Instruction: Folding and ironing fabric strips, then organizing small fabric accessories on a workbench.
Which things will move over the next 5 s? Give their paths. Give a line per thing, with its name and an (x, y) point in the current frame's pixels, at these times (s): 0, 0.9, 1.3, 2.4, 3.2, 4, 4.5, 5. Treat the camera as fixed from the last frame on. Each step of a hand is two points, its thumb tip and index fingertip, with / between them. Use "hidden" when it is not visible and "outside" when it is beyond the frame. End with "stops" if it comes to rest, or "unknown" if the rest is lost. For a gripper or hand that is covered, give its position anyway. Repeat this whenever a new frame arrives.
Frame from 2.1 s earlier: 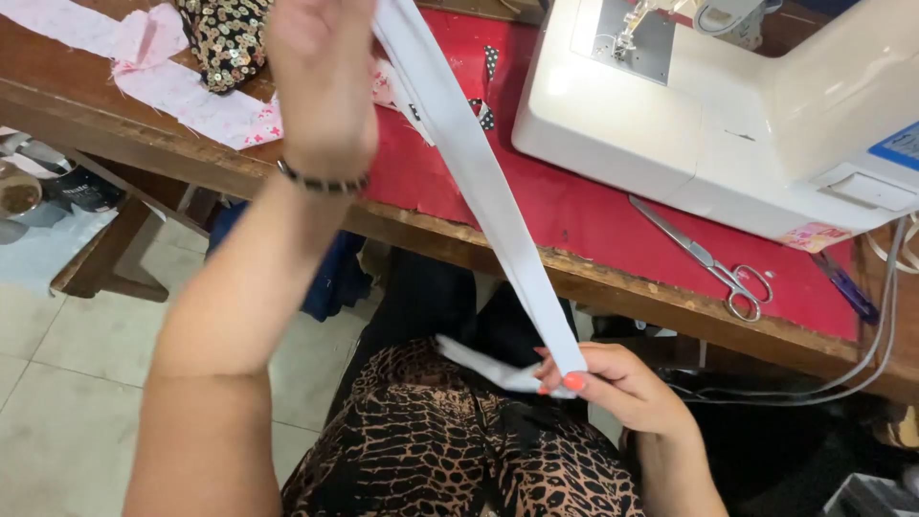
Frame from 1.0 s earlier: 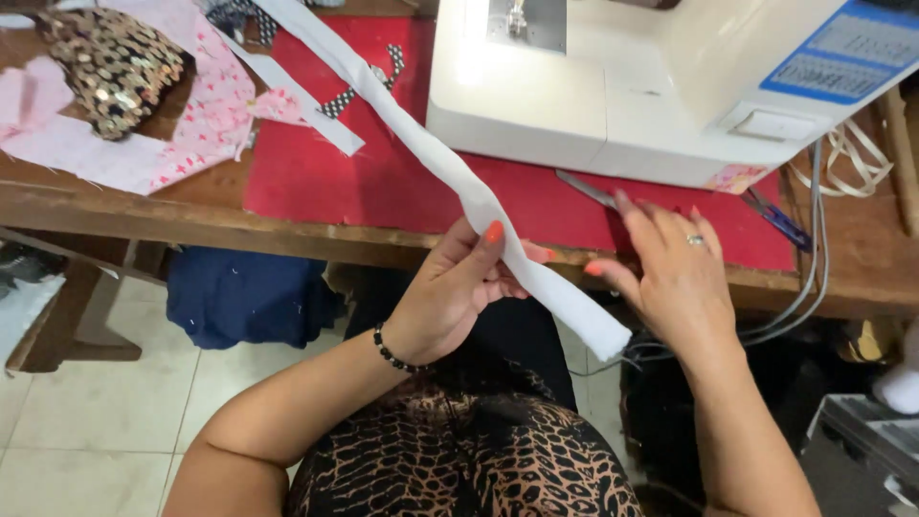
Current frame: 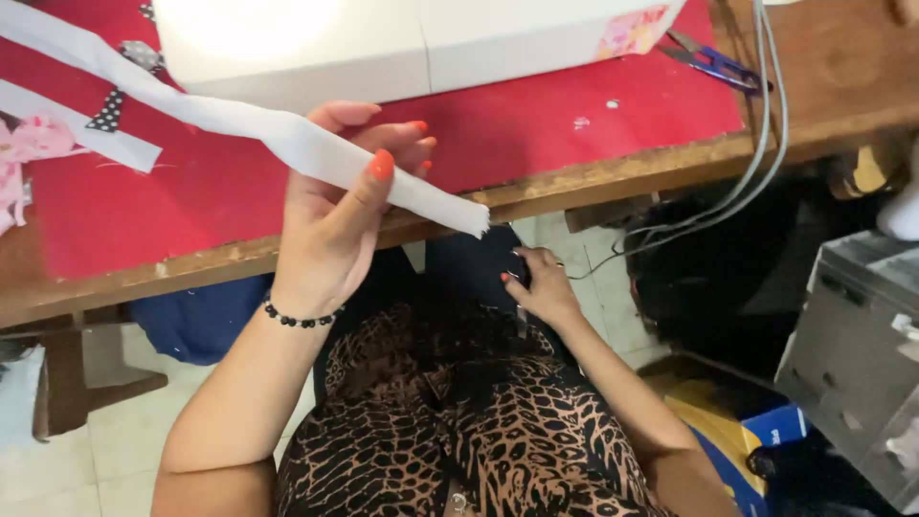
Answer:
long white fabric tube: (215, 115) (229, 152) (219, 156) (242, 189) (247, 232) (265, 232) (313, 258) (392, 298)
silver metal scissors: (517, 276) (754, 284) (740, 298) (643, 316) (528, 345) (589, 327) (569, 343) (564, 360)
left hand: (378, 158)/(370, 116) (488, 194)/(481, 97) (511, 220)/(512, 131) (451, 345)/(455, 291) (434, 322)/(434, 317) (403, 372)/(394, 372) (365, 318)/(371, 300) (355, 296)/(349, 310)
right hand: (505, 275)/(516, 249) (840, 322)/(874, 315) (783, 326)/(820, 318) (606, 320)/(617, 291) (509, 351)/(493, 310) (566, 326)/(535, 293) (528, 340)/(519, 309) (525, 359)/(514, 332)

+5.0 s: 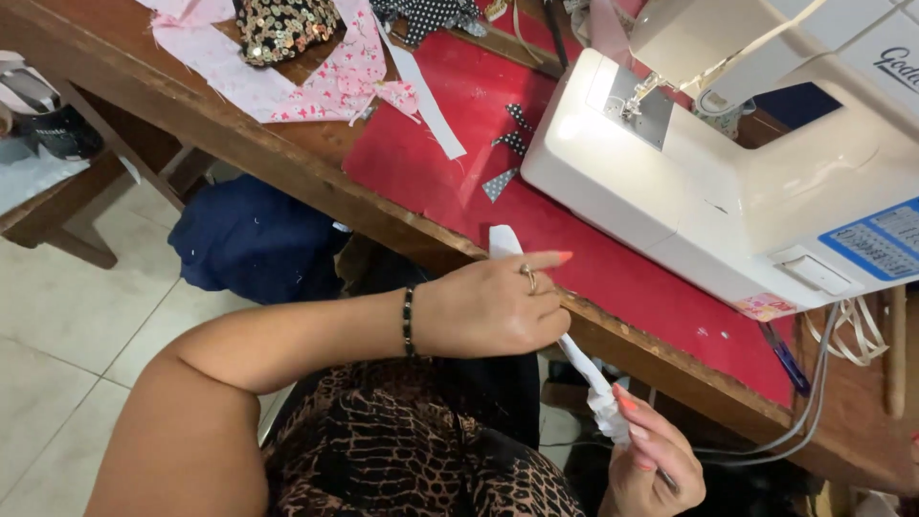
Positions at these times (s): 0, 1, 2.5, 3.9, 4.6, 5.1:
long white fabric tube: (572, 349) (553, 339) (574, 354) (564, 355) (557, 361) (585, 338)
silver metal scissors: (662, 475) hidden (611, 462) (640, 428) (639, 412) (648, 423)
left hand: (570, 330)/(550, 335) (582, 426)/(586, 407) (563, 354)/(597, 334) (586, 367)/(614, 365) (582, 367)/(612, 374) (557, 335)/(576, 321)
right hand: (640, 455)/(625, 434) (624, 449)/(616, 457) (593, 452)/(585, 440) (631, 421)/(623, 406) (636, 409)/(620, 396) (659, 403)/(651, 393)

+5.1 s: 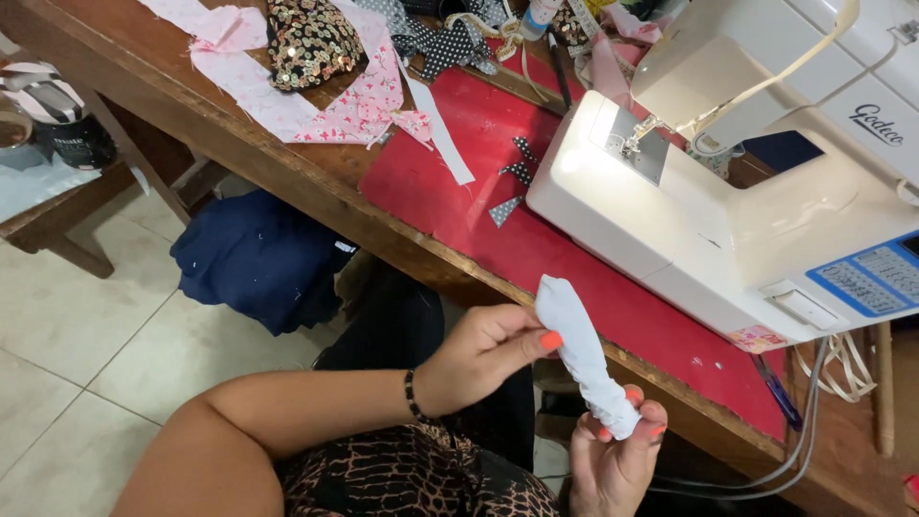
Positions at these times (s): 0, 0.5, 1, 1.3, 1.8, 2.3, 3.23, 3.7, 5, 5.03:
long white fabric tube: (583, 356) (585, 383) (561, 371) (568, 382) (606, 354) (582, 367) (590, 359) (564, 339) (586, 316) (586, 316)
silver metal scissors: (642, 442) (651, 454) (629, 501) (650, 454) (649, 453) hidden hidden (652, 422) hidden hidden
left hand: (559, 349)/(577, 338) (579, 384)/(601, 372) (540, 327)/(557, 330) (554, 371)/(571, 358) (571, 422)/(581, 420) (545, 333)/(527, 349) (565, 370)/(569, 344) (563, 348)/(583, 349) (577, 363)/(568, 380) (575, 352)/(568, 367)
right hand: (653, 425)/(644, 414) (651, 444)/(643, 428) (607, 468)/(601, 461) (638, 446)/(627, 432) (639, 448)/(642, 448) (647, 421)/(641, 412) (643, 386)/(634, 375) (649, 420)/(629, 405) (647, 402)/(641, 393) (652, 398)/(643, 388)

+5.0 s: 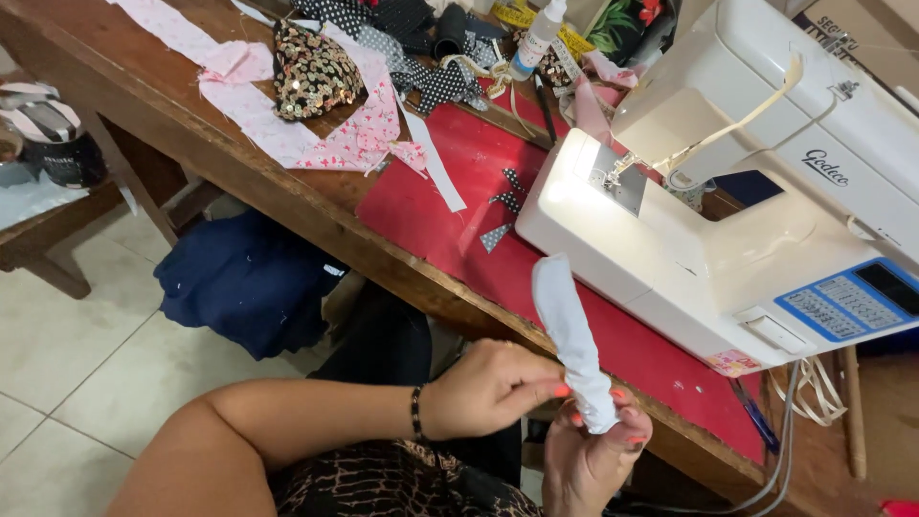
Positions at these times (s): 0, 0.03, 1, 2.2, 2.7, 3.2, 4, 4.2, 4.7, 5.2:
long white fabric tube: (573, 345) (572, 345) hidden (482, 379) (439, 347) (452, 347) (458, 388) (457, 388) (446, 390) (436, 364)
silver metal scissors: hidden hidden (649, 367) (596, 319) stops
right hand: (632, 430)/(627, 421) (637, 426)/(628, 416) (676, 413)/(664, 390) (526, 401)/(524, 405) (518, 402)/(517, 415) (513, 408)/(511, 401) (512, 431)/(523, 430) (523, 435)/(534, 434) (546, 432)/(549, 436) (513, 417)/(517, 420)

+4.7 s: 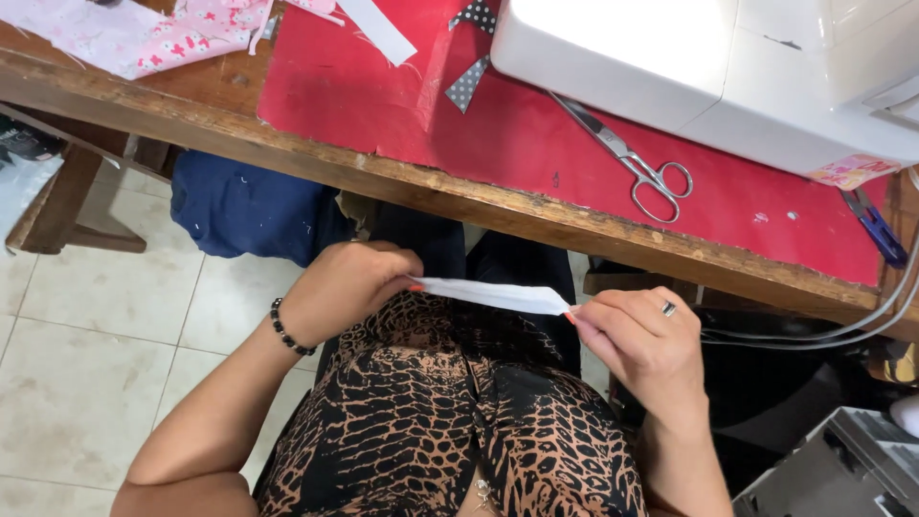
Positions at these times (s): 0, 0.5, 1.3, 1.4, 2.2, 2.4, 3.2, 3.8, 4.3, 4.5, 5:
long white fabric tube: (452, 289) (429, 267) (444, 258) (441, 258) (440, 261) (447, 260) (422, 266) (434, 263) (468, 295) (482, 302) (487, 284)
left hand: (416, 278)/(419, 276) (515, 310)/(507, 306) (514, 295)/(503, 285) (517, 310)/(514, 300) (503, 307)/(503, 287) (515, 304)/(509, 298) (508, 308)/(525, 283) (517, 323)/(545, 310) (467, 309)/(482, 288) (472, 303)/(494, 293) (487, 294)/(488, 271)
right hand: (576, 313)/(579, 316) (535, 301)/(540, 303) (531, 304)/(535, 300) (530, 303)/(532, 300) (541, 290)/(540, 293) (538, 293)/(536, 300) (548, 312)/(539, 309) (532, 311)/(535, 308) (616, 334)/(629, 327) (561, 326)/(563, 309) (549, 304)/(551, 308)

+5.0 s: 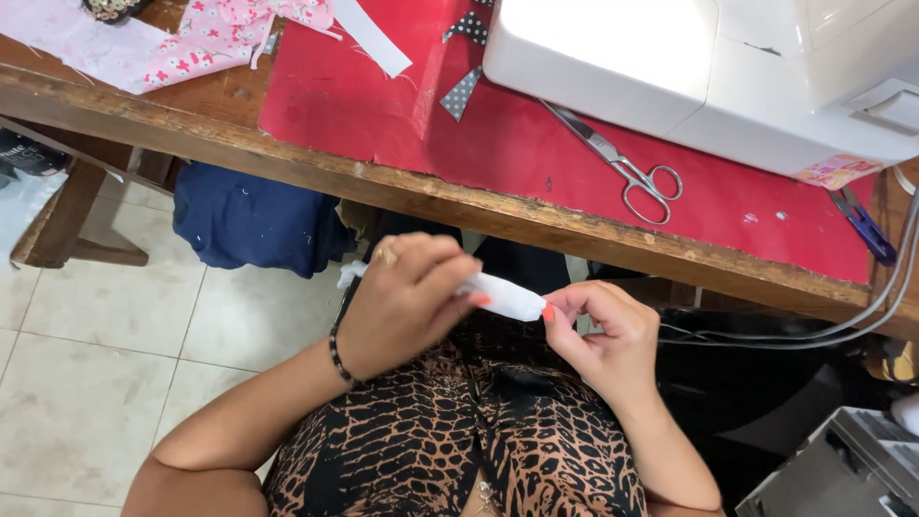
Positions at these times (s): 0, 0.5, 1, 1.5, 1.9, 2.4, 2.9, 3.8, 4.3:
long white fabric tube: (481, 287) (412, 257) (412, 268) (400, 264) (401, 265) (410, 287) (476, 293) (475, 289) (453, 271)
left hand: (481, 297)/(481, 275) (503, 309)/(485, 316) (498, 312)/(482, 323) (502, 306)/(483, 316) (500, 298)/(479, 317) (514, 324)/(500, 334) (453, 315)/(461, 293) (423, 271)/(435, 275) (439, 300)/(443, 285)
right hand: (542, 306)/(544, 310) (522, 312)/(524, 316) (540, 308)/(539, 309) (522, 318)/(521, 324) (530, 324)/(523, 319) (520, 322)/(519, 321) (575, 312)/(579, 312) (551, 316)/(549, 321) (534, 306)/(525, 293)

